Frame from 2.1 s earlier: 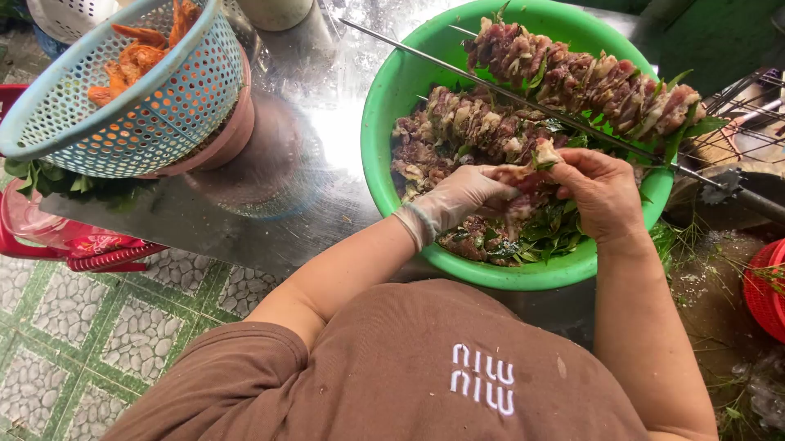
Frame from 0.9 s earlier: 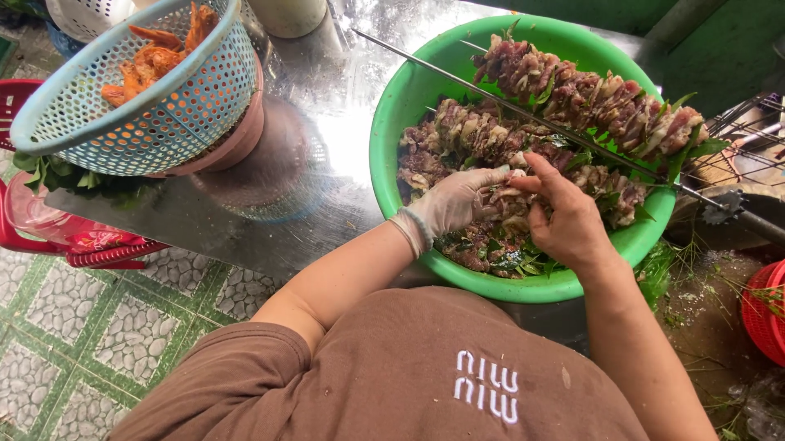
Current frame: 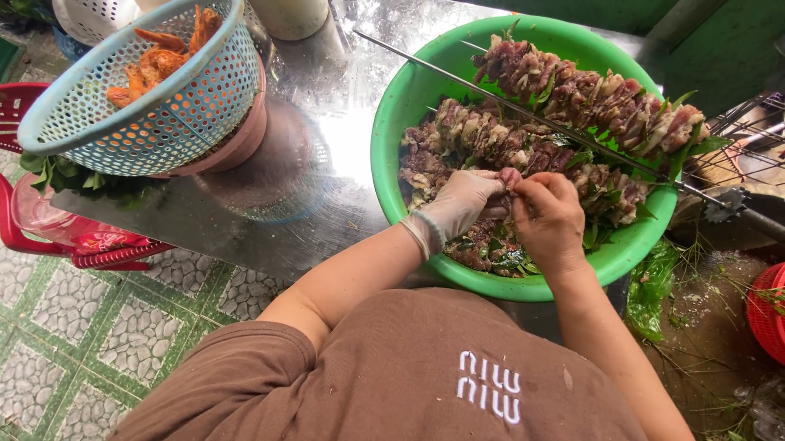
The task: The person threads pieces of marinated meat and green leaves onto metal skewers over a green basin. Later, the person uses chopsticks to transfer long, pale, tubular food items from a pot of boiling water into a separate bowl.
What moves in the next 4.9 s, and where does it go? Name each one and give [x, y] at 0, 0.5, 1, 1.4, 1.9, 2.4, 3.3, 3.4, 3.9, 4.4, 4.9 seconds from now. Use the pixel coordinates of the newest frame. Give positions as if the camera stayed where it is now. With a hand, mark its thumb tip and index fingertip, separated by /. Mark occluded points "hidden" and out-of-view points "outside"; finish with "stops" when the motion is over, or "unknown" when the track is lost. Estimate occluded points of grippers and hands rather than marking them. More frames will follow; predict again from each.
three-pronged metal skewer loaded with meat: [567, 134] [567, 134] [581, 159] [581, 152] [549, 122] [553, 127] stops
pink piece of marinated meat: [509, 178] [492, 155] [475, 55] [479, 49] [469, 43] [506, 32] hidden hidden hidden hidden hidden
pale fatty piece of marinated meat: hidden hidden hidden hidden hidden hidden [493, 169] [491, 171] [491, 167] [477, 164] [474, 167]
left hand: [512, 180]/[517, 180] [494, 162]/[501, 157] [476, 55]/[479, 52] [481, 51]/[488, 45] [470, 46]/[473, 35] [465, 90]/[460, 78] [485, 179]/[495, 175] [486, 178]/[500, 173] [487, 185]/[491, 184] [475, 170]/[485, 172] [474, 176]/[478, 166]
right hand: [518, 198]/[517, 186] [591, 209]/[580, 188] [666, 211]/[693, 194] [657, 207]/[696, 183] [621, 174]/[655, 149] [457, 195]/[435, 172] [502, 161]/[501, 152] [500, 158]/[502, 150] [504, 154]/[509, 144] [501, 198]/[486, 178] [525, 213]/[517, 199]

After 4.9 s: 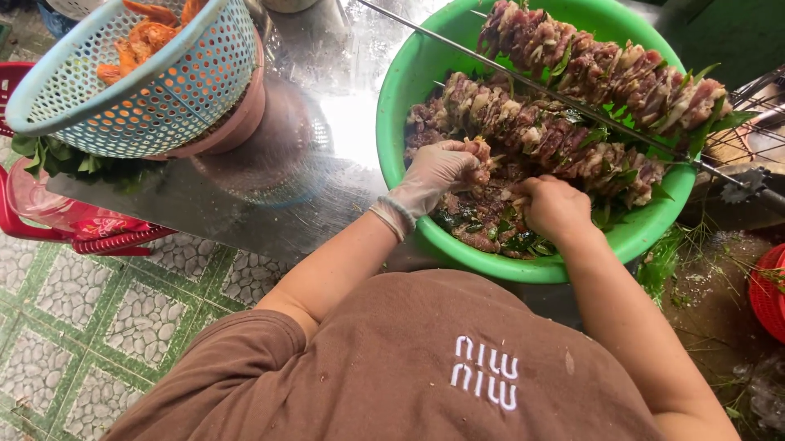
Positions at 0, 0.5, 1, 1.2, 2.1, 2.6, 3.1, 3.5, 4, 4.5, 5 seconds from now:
pale fatty piece of marinated meat: [477, 153] [490, 171] [491, 172] [493, 167] [495, 159] [508, 177] [462, 172] [455, 173] [495, 188] stops
left hand: [477, 162]/[482, 151] [491, 175]/[494, 166] [489, 182]/[495, 176] [491, 178]/[494, 171] [492, 161]/[498, 156] [509, 192]/[515, 179] [463, 185]/[467, 172] [459, 183]/[462, 172] [498, 195]/[501, 186] stops
right hand: [529, 202]/[520, 187] [515, 189]/[504, 187] [502, 188]/[505, 184] [515, 170]/[520, 167] [503, 206]/[515, 171] [521, 189]/[536, 167] [548, 195]/[542, 183] [582, 220]/[576, 206] [517, 208]/[516, 188] [507, 202]/[511, 187] [505, 222]/[513, 196]

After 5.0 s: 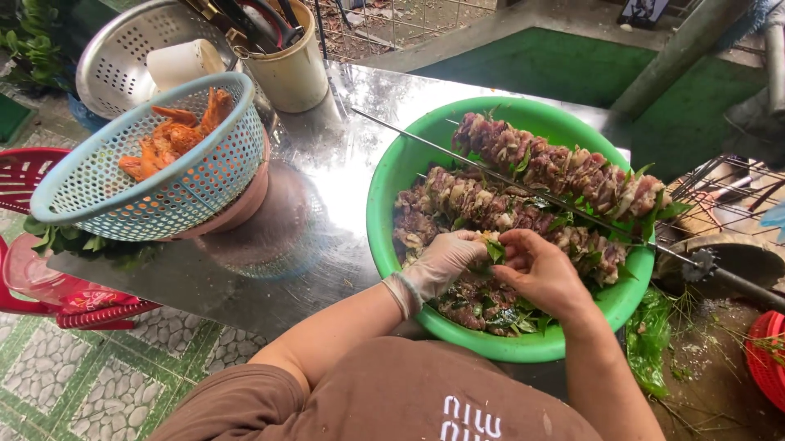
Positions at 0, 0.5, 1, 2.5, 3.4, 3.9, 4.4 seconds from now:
three-pronged metal skewer loaded with meat: [543, 196] [536, 192] [537, 211] [504, 203] [505, 180] stops
pale fatty piece of marinated meat: [488, 240] [412, 124] [423, 121] [419, 142] [429, 122] hidden hidden
small green leaf: [494, 250] [422, 126] [431, 127] hidden hidden hidden hidden
left hand: [488, 249]/[494, 242] [418, 121]/[416, 116] [433, 125]/[419, 122] [420, 146]/[421, 138] [373, 167]/[375, 158] [383, 183]/[380, 168] [469, 250]/[479, 230]
right hand: [498, 271]/[503, 247] [641, 221]/[647, 210] [641, 232]/[654, 215] [591, 213]/[604, 183] [465, 250]/[459, 242] [400, 241]/[393, 229] [480, 227]/[474, 220]

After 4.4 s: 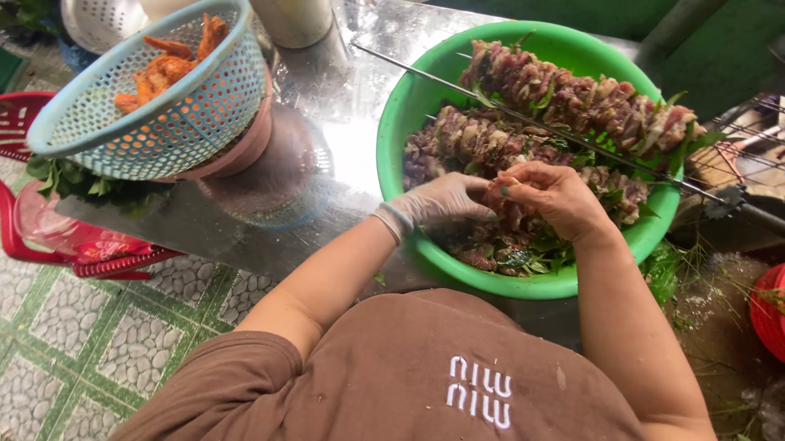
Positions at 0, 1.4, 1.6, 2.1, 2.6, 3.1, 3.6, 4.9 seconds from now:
dark red piece of marinated meat: [498, 194] [506, 192] [496, 182] [490, 184] [494, 190] [497, 187] [482, 175] [517, 194]
pointed green leaf: hidden hidden hidden hidden [537, 224] [505, 184] [499, 181] [526, 196]
left hand: [493, 215]/[505, 194] [510, 196]/[518, 201] [492, 168]/[508, 184] [494, 188]/[503, 181] [494, 192]/[504, 186] [497, 187]/[507, 184] [494, 176]/[496, 169] [512, 199]/[521, 191]
right hand: [509, 190]/[501, 182] [515, 189]/[521, 183] [510, 212]/[504, 192] [575, 250]/[568, 230] [543, 221]/[539, 208] [508, 190]/[509, 177] [627, 188]/[625, 176] [533, 193]/[543, 169]

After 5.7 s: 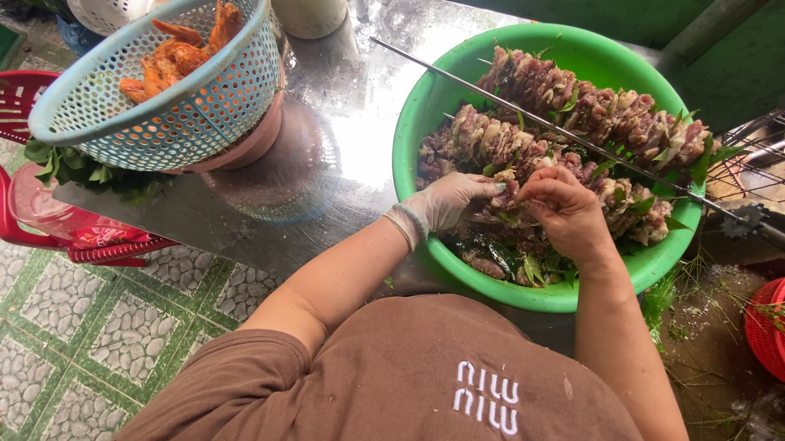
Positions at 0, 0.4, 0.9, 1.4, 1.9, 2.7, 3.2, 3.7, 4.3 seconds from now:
three-pronged metal skewer loaded with meat: [574, 137] [574, 137] [551, 163] [543, 162] [551, 163] [519, 128] stops
dark red piece of marinated meat: [507, 191] [507, 189] [357, 85] [342, 32] [353, 60] [340, 69] stops
pink and white piece of marinated meat: hidden hidden hidden hidden hidden hidden [457, 160] [479, 182] [388, 233]
left hand: [502, 188]/[515, 187] [513, 204]/[520, 192] [374, 95]/[380, 81] [358, 51]/[353, 31] [384, 71]/[374, 56] [347, 94]/[338, 79] [444, 193]/[443, 150] [473, 195]/[480, 191] [372, 215]/[377, 210]
right hand: [525, 206]/[522, 198] [525, 199]/[531, 170] [688, 218]/[713, 217] [643, 225]/[677, 209] [653, 216]/[683, 205] [403, 162]/[388, 146] [460, 165]/[456, 160] [487, 181]/[477, 169] [405, 262]/[412, 221]

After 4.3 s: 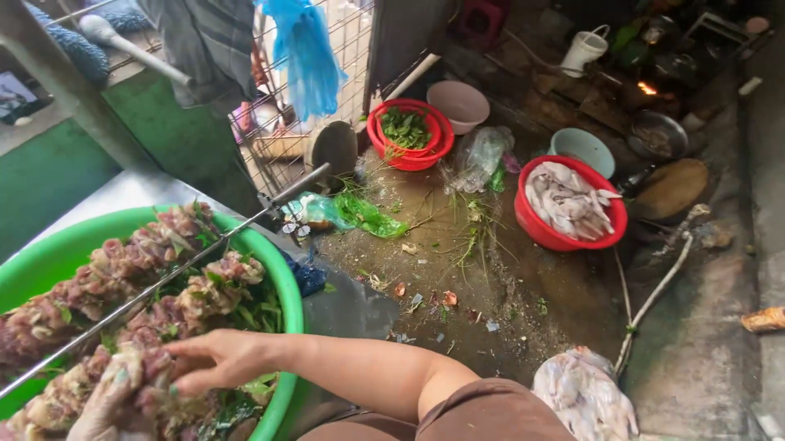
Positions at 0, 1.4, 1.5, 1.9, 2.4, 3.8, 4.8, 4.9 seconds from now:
three-pronged metal skewer loaded with meat: [116, 315] [116, 315] [116, 315] [116, 315] [226, 177] [152, 186] outside outside
pink and white piece of marinated meat: [153, 374] outside outside outside outside outside outside outside
left hand: [125, 375]/[131, 363] [93, 324]/[117, 308] [113, 324]/[115, 311] [67, 349]/[60, 332] outside outside outside outside
right hand: [183, 383]/[159, 343] [126, 317]/[125, 309] [122, 318]/[116, 312] [123, 273]/[107, 263] [301, 148]/[298, 120] [254, 144]/[266, 130] [131, 321]/[112, 322] [116, 369]/[89, 374]

